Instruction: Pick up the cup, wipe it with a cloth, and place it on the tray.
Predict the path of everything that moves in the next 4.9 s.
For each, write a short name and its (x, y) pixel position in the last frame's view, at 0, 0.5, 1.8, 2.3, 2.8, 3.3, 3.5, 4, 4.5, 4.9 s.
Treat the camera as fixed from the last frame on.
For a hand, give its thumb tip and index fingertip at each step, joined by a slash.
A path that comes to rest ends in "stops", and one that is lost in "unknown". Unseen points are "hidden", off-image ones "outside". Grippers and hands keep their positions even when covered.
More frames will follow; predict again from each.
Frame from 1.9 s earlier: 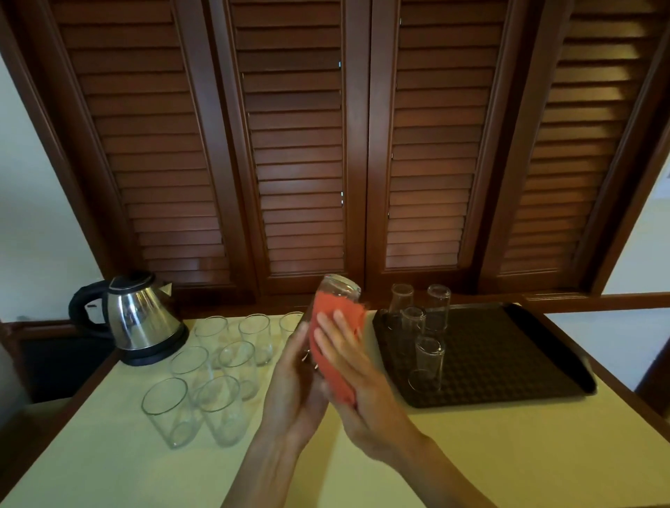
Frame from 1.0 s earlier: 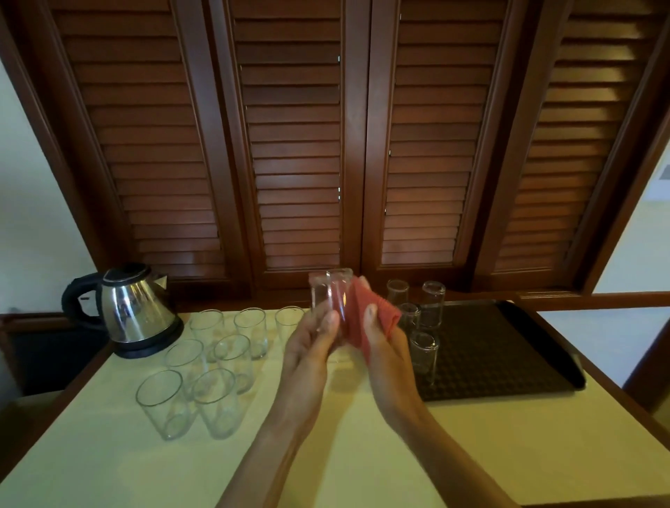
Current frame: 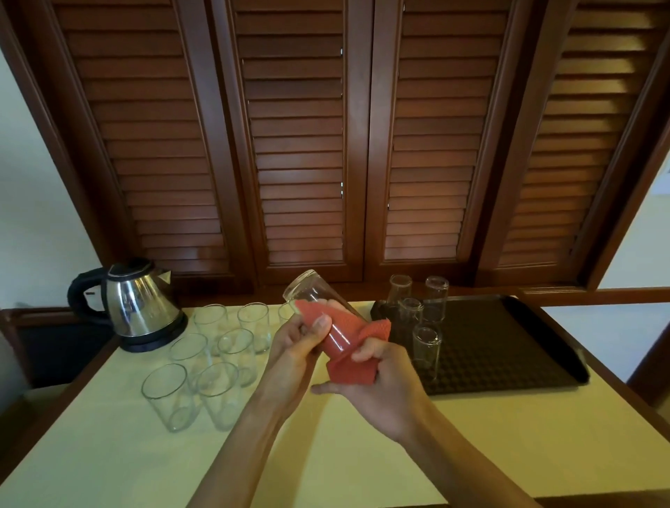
clear drinking glass: (326, 311) (325, 321) (320, 333) (376, 345) (464, 301) (462, 302) (453, 316) (452, 318) stops
red cloth: (348, 342) (345, 355) (367, 319) (408, 312) (512, 388) (507, 385) (508, 385) (507, 386) (504, 387) (467, 397)
left hand: (334, 317)/(338, 317) (335, 329)/(337, 328) (342, 363)/(327, 307) (391, 374)/(383, 312) (478, 298)/(460, 289) (473, 312)/(450, 285) (467, 324)/(441, 294) (466, 326)/(438, 293) (473, 305)/(438, 278) (339, 301)/(326, 293)
right hand: (343, 363)/(319, 314) (333, 383)/(312, 314) (360, 317)/(341, 291) (405, 309)/(383, 298) (492, 391)/(479, 372) (491, 400)/(475, 371) (491, 397)/(476, 368) (486, 396)/(476, 369) (481, 400)/(476, 368) (454, 422)/(449, 385)

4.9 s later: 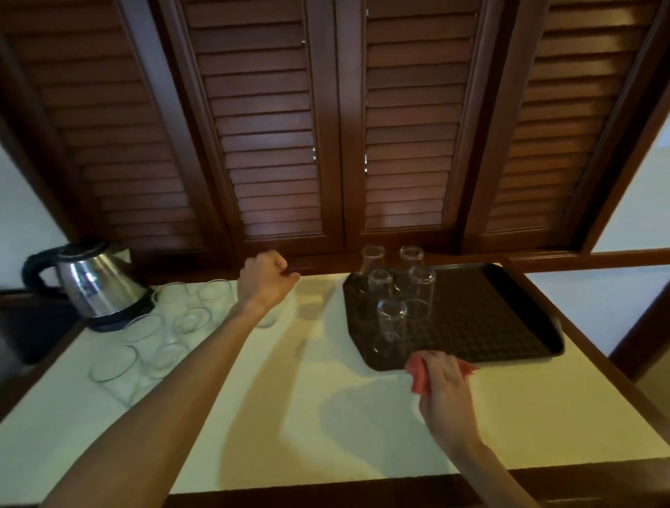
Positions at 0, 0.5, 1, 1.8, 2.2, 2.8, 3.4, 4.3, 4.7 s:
clear drinking glass: (266, 311) (261, 301) (265, 281) (261, 292) (243, 259) (260, 282) (262, 293) (268, 288) (246, 273)
red cloth: (431, 371) (341, 395) (336, 354) (259, 263) (238, 297) (262, 270) (266, 272) (273, 258) (245, 286)
left hand: (299, 276)/(286, 268) (275, 305)/(244, 291) (275, 278)/(255, 273) (231, 261)/(279, 258) (202, 237)/(256, 240) (230, 257)/(276, 254) (234, 272)/(276, 267) (250, 264)/(283, 260) (228, 247)/(269, 250)
right hand: (417, 396)/(412, 359) (319, 433)/(313, 393) (338, 349)/(329, 338) (242, 284)/(262, 234) (224, 324)/(232, 266) (242, 293)/(264, 239) (244, 294)/(263, 241) (255, 273)/(274, 225) (224, 308)/(243, 249)

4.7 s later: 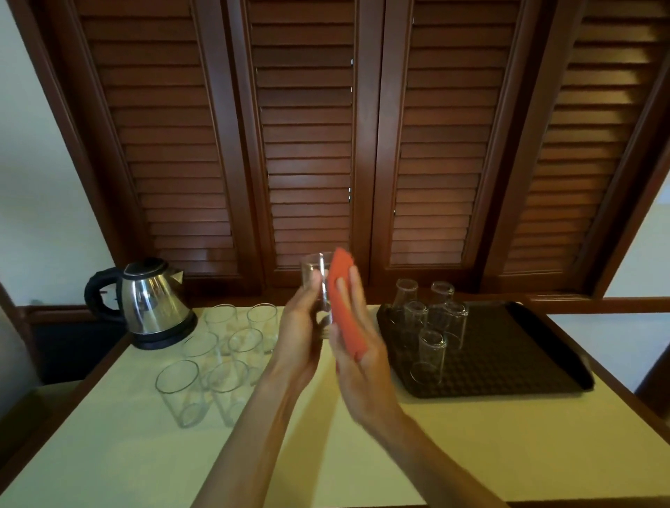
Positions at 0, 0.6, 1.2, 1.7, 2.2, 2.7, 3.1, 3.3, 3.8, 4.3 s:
clear drinking glass: (320, 294) (330, 302) (339, 309) (335, 297) (331, 303) (335, 295) (341, 298) (349, 295) (341, 290) (357, 293)
red cloth: (344, 302) (357, 292) (370, 292) (360, 321) (360, 296) (369, 307) (375, 297) (373, 321) (371, 311) (381, 311)
left hand: (322, 269)/(343, 275) (324, 275)/(339, 273) (316, 279)/(339, 276) (316, 275)/(337, 268) (325, 275)/(343, 272) (333, 277)/(348, 267) (326, 275)/(346, 263) (354, 273)/(337, 254) (339, 273)/(345, 259) (343, 280)/(341, 257)
right hand: (327, 320)/(344, 271) (341, 302)/(361, 260) (354, 291)/(369, 253) (342, 313)/(350, 277) (342, 303)/(352, 261) (356, 297)/(363, 267) (369, 285)/(367, 262) (372, 301)/(360, 284) (370, 297)/(361, 276) (379, 293)/(367, 275)

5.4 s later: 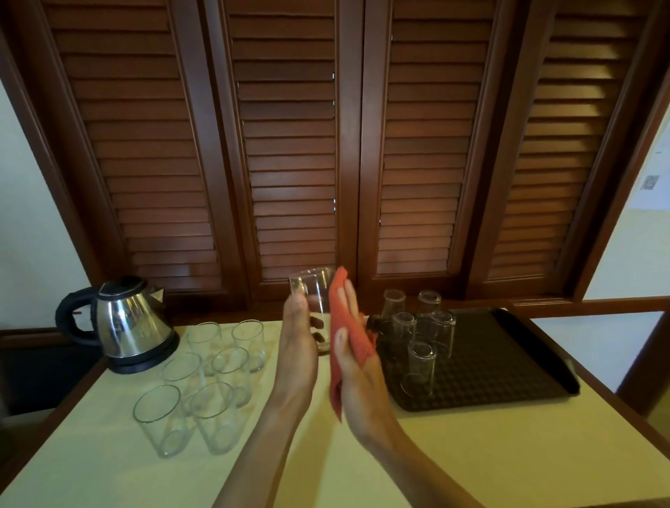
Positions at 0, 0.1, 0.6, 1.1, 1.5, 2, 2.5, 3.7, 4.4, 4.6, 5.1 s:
clear drinking glass: (315, 309) (317, 307) (315, 317) (323, 321) (324, 329) (314, 314) (306, 308) (319, 315) (323, 313) (333, 329) (327, 315)
red cloth: (347, 333) (349, 347) (343, 335) (352, 338) (353, 319) (346, 353) (339, 326) (351, 372) (363, 345) (368, 339) (354, 306)
left hand: (295, 288)/(321, 281) (311, 286)/(321, 278) (307, 293)/(331, 290) (323, 298)/(338, 290) (308, 307)/(337, 298) (311, 293)/(328, 288) (302, 293)/(326, 288) (320, 304)/(315, 285) (336, 327)/(302, 302) (344, 351)/(314, 318) (312, 316)/(326, 299)
right hand: (337, 323)/(347, 285) (337, 326)/(346, 293) (328, 333)/(345, 284) (344, 318)/(341, 283) (335, 306)/(354, 265) (317, 341)/(314, 311) (314, 330)/(327, 279) (365, 334)/(338, 338) (378, 313)/(349, 310) (393, 305)/(360, 309) (337, 312)/(353, 273)

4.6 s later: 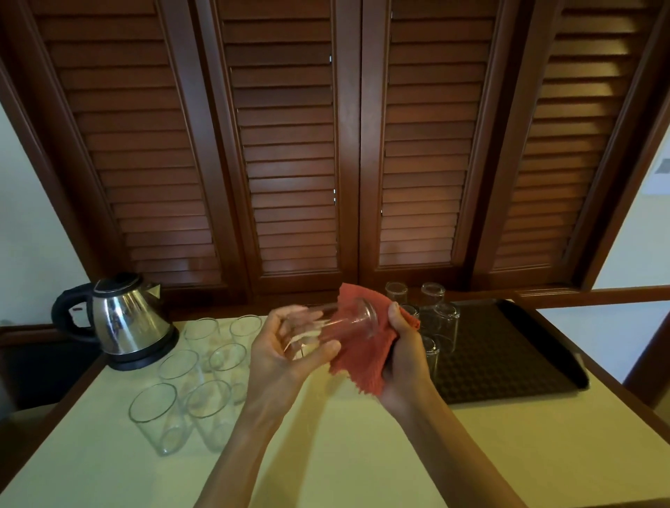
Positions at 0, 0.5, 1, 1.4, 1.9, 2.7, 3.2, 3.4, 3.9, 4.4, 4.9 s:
clear drinking glass: (330, 327) (323, 313) (312, 293) (303, 299) (316, 314) (308, 302) (314, 316) (320, 321) (315, 305) (311, 304) (321, 322)
red cloth: (367, 336) (351, 304) (328, 336) (337, 342) (339, 315) (343, 350) (336, 312) (350, 339) (344, 331) (338, 342) (349, 337)
left hand: (341, 351)/(310, 315) (307, 314)/(323, 295) (291, 314)/(323, 304) (282, 306)/(309, 294) (304, 318)/(333, 302) (314, 301)/(325, 285) (305, 303)/(335, 294) (316, 309)/(338, 297) (327, 296)/(322, 284) (308, 291)/(321, 286) (318, 301)/(340, 298)
right hand: (393, 301)/(359, 305) (333, 311)/(350, 269) (300, 362)/(303, 311) (320, 338)/(330, 293) (322, 315)/(338, 266) (329, 333)/(334, 292) (318, 319)/(329, 271) (344, 318)/(344, 282) (331, 317)/(340, 278) (336, 316)/(321, 298) (332, 326)/(344, 280)

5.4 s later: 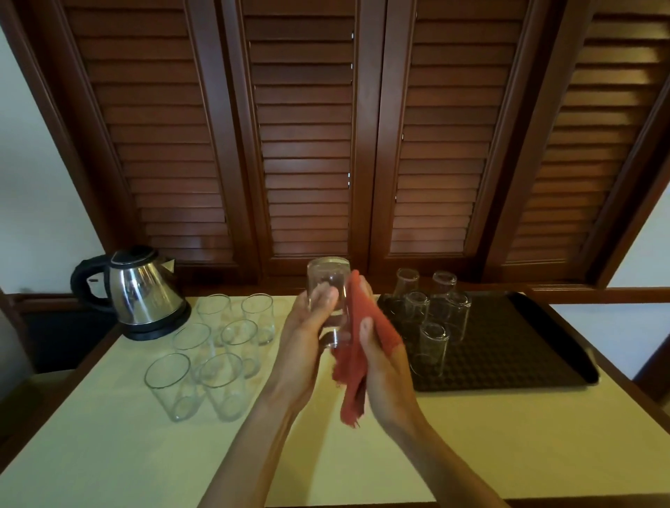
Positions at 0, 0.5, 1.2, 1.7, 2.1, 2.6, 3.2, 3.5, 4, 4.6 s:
clear drinking glass: (330, 302) (336, 321) (334, 313) (321, 299) (328, 305) (321, 288) (336, 311) (334, 308) (333, 321) (366, 355)
red cloth: (361, 342) (365, 318) (377, 328) (382, 335) (377, 326) (353, 362) (356, 343) (360, 347) (368, 326) (396, 341)
left hand: (337, 284)/(347, 281) (325, 291)/(358, 288) (339, 300)/(334, 292) (342, 311)/(303, 271) (348, 315)/(303, 273) (331, 296)/(293, 259) (334, 298)/(339, 293) (333, 297)/(330, 276) (360, 336)/(346, 284) (396, 362)/(384, 313)
right hand: (353, 316)/(346, 280) (353, 297)/(362, 261) (391, 296)/(367, 285) (402, 300)/(369, 305) (400, 291)/(360, 295) (385, 316)/(349, 315) (344, 361)/(329, 336) (345, 381)/(339, 381) (355, 316)/(358, 281) (395, 340)/(377, 313)

